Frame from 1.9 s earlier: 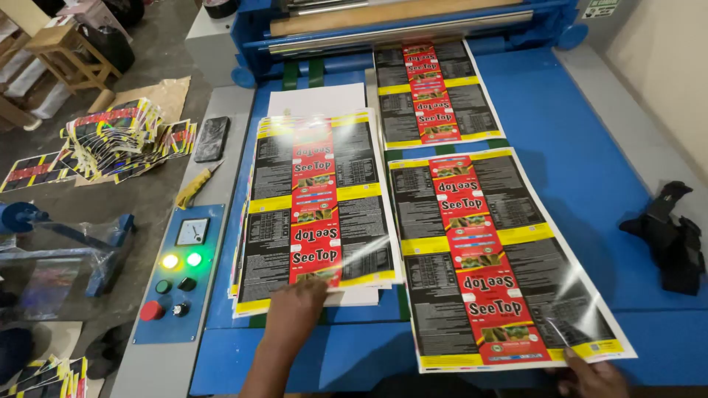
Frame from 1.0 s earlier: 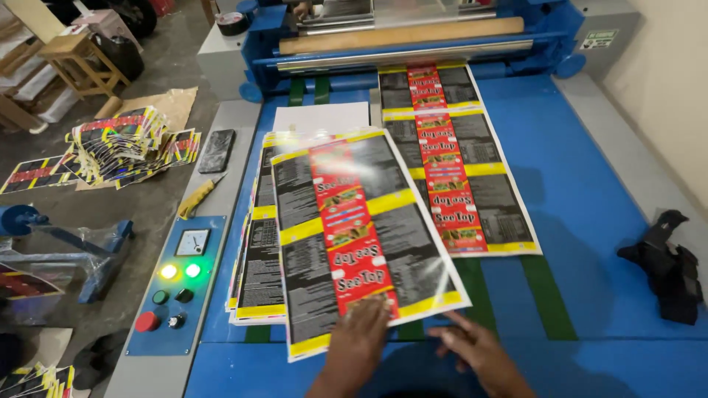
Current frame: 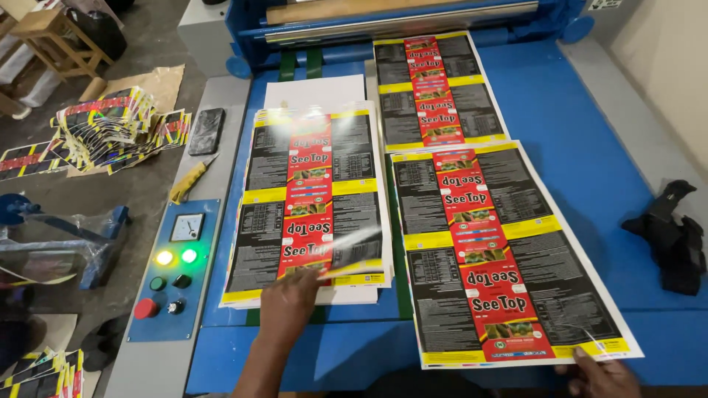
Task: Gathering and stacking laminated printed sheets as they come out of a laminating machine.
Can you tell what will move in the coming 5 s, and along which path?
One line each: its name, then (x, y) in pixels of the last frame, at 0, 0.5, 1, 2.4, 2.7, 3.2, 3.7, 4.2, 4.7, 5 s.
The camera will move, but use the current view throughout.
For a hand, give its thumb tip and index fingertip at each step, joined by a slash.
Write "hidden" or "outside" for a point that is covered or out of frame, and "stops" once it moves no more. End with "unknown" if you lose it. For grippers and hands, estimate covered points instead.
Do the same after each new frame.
SeeTop printed sheet: (476, 238) (453, 196) (431, 55) (431, 55) (431, 55) (431, 55) (431, 55) hidden hidden hidden
SeeTop printed sheet: (309, 193) (306, 202) (326, 212) (469, 211) (433, 83) stops
SeeTop printed sheet: hidden hidden (246, 235) (311, 200) (312, 195) (366, 232) (462, 232) (467, 227) (453, 171) (453, 171)
SeeTop printed sheet: hidden hidden hidden hidden (360, 260) (360, 260) (360, 260) (308, 203) (305, 203) (344, 224)
left hand: (316, 278)/(313, 273) (324, 294)/(322, 282) (383, 316)/(384, 292) (330, 303)/(323, 286) (297, 288)/(302, 271) (420, 344)/(419, 315) (334, 301)/(333, 279) (338, 305)/(333, 289) (317, 289)/(317, 270) (397, 315)/(397, 297)
right hand: (576, 352)/(569, 340) (530, 271)/(525, 268) (448, 317)/(441, 293) (537, 300)/(528, 303) (529, 274)/(522, 266) (449, 313)/(442, 312) (559, 342)/(554, 333) (555, 334)/(549, 337) (530, 288)/(530, 274) (440, 321)/(431, 297)

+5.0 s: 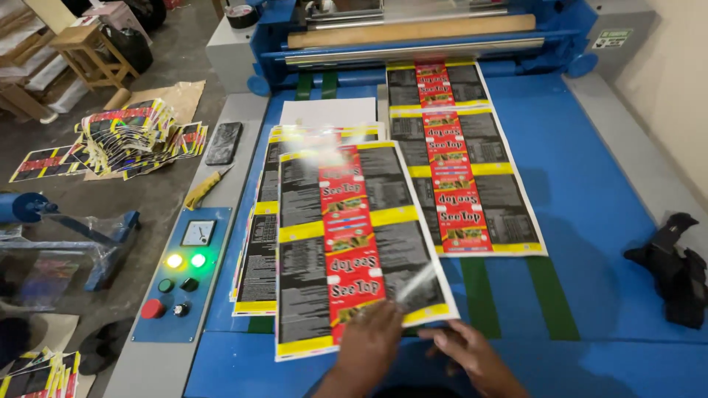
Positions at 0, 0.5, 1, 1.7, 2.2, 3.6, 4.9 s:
SeeTop printed sheet: (350, 232) (422, 248) (474, 261) (455, 178) (455, 178) (455, 178) hidden
SeeTop printed sheet: (259, 238) (259, 238) (315, 210) (318, 202) (365, 243) (459, 209) (440, 103)
SeeTop printed sheet: hidden hidden hidden (363, 270) (363, 270) (320, 212) (480, 260)
left hand: (397, 330)/(398, 312) (352, 330)/(337, 290) (314, 297)/(317, 287) (298, 286)/(298, 273) (421, 356)/(414, 326) (330, 299)/(330, 296) (329, 301)/(327, 289)
right hand: (440, 339)/(432, 315) (539, 351)/(533, 348) (598, 388)/(595, 376) (542, 304)/(533, 295) (444, 330)/(435, 330) (537, 297)/(532, 292) (594, 394)/(588, 375)

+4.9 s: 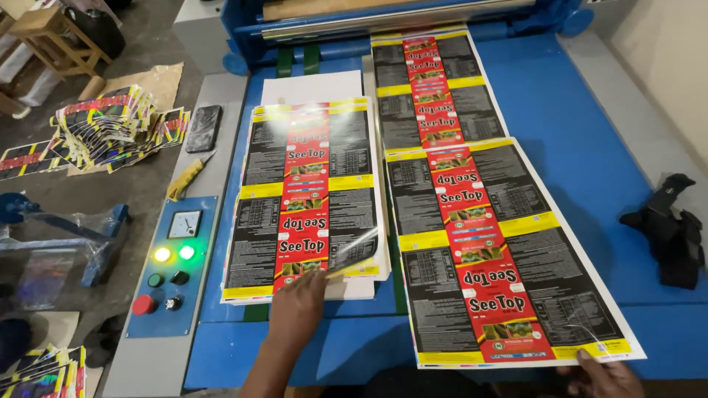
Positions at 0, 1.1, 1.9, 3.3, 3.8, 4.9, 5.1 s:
SeeTop printed sheet: (472, 234) (417, 34) (417, 34) (417, 34) (417, 34) hidden hidden
SeeTop printed sheet: (305, 190) (325, 236) (467, 233) (432, 69) stops
SeeTop printed sheet: hidden (245, 214) (245, 214) (363, 223) (456, 220) (449, 158) (449, 158)
SeeTop printed sheet: hidden hidden hidden (258, 198) (258, 198) (305, 189) (324, 202)
left hand: (321, 283)/(319, 272) (394, 313)/(397, 294) (334, 291)/(326, 268) (427, 332)/(420, 308) (344, 297)/(323, 260) (312, 282)/(314, 265) (349, 301)/(349, 283)
right hand: (582, 356)/(577, 339) (441, 313)/(430, 295) (576, 349)/(578, 329) (456, 303)/(448, 302) (561, 333)/(556, 320) (535, 273)/(529, 264) (473, 304)/(469, 289)

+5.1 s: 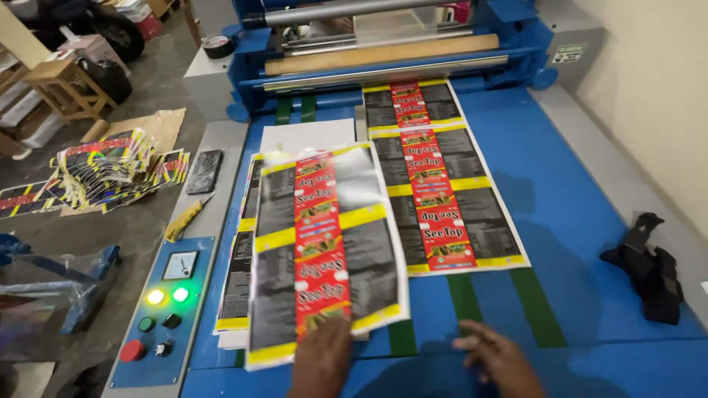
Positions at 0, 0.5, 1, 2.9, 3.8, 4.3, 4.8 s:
SeeTop printed sheet: (321, 238) (399, 260) (472, 275) (399, 136) stops
SeeTop printed sheet: (238, 260) (238, 260) (301, 228) hidden (448, 206) stops
SeeTop printed sheet: hidden hidden hidden (290, 236) (302, 227) (403, 270) hidden
left hand: (344, 339)/(344, 320) (359, 343)/(362, 324) (304, 322)/(308, 308) (313, 336)/(315, 314) (315, 315)/(315, 297) (464, 370)/(460, 347) (307, 342)/(302, 320)
right hand: (468, 342)/(464, 327) (488, 352)/(486, 358) outside/(585, 391) unknown

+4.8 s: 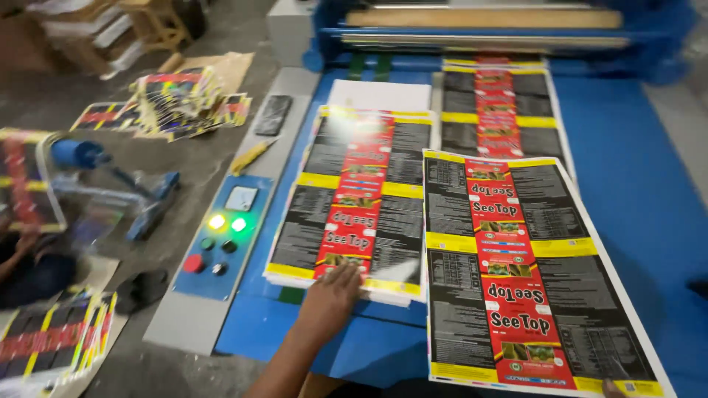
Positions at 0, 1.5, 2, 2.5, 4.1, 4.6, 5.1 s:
SeeTop printed sheet: (360, 190) hidden hidden (699, 292) outside stops
SeeTop printed sheet: hidden (475, 167) (475, 167) (578, 162) (472, 200) (593, 205) outside

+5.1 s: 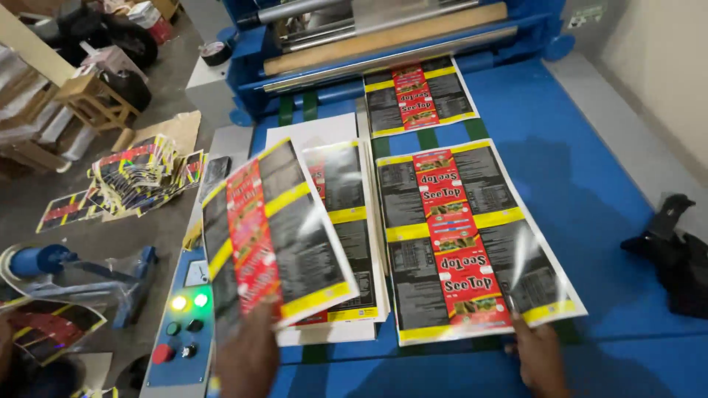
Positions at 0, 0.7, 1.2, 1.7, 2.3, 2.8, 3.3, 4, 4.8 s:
SeeTop printed sheet: (454, 228) (243, 172) (243, 172) (243, 172) (243, 172) (243, 172) hidden hidden hidden
SeeTop printed sheet: (260, 232) (238, 344) (337, 310) (413, 285) (343, 231) (190, 253) stops
SeeTop printed sheet: (343, 216) (343, 216) (343, 216) (269, 273) (257, 285) (318, 298) (459, 274) (394, 237) (222, 248)
SeeTop printed sheet: hidden hidden hidden hidden hidden (236, 296) (275, 273) (279, 275) (374, 281)
left hand: (263, 325)/(268, 300) (334, 395)/(329, 390) outside/(368, 372) (300, 373)/(300, 349) (295, 368)/(298, 357) outside/(386, 371) (295, 374)/(295, 351) (296, 374)/(299, 363) (344, 379)/(336, 361)
right hand: (514, 315)/(509, 317) (482, 309)/(484, 306) unknown

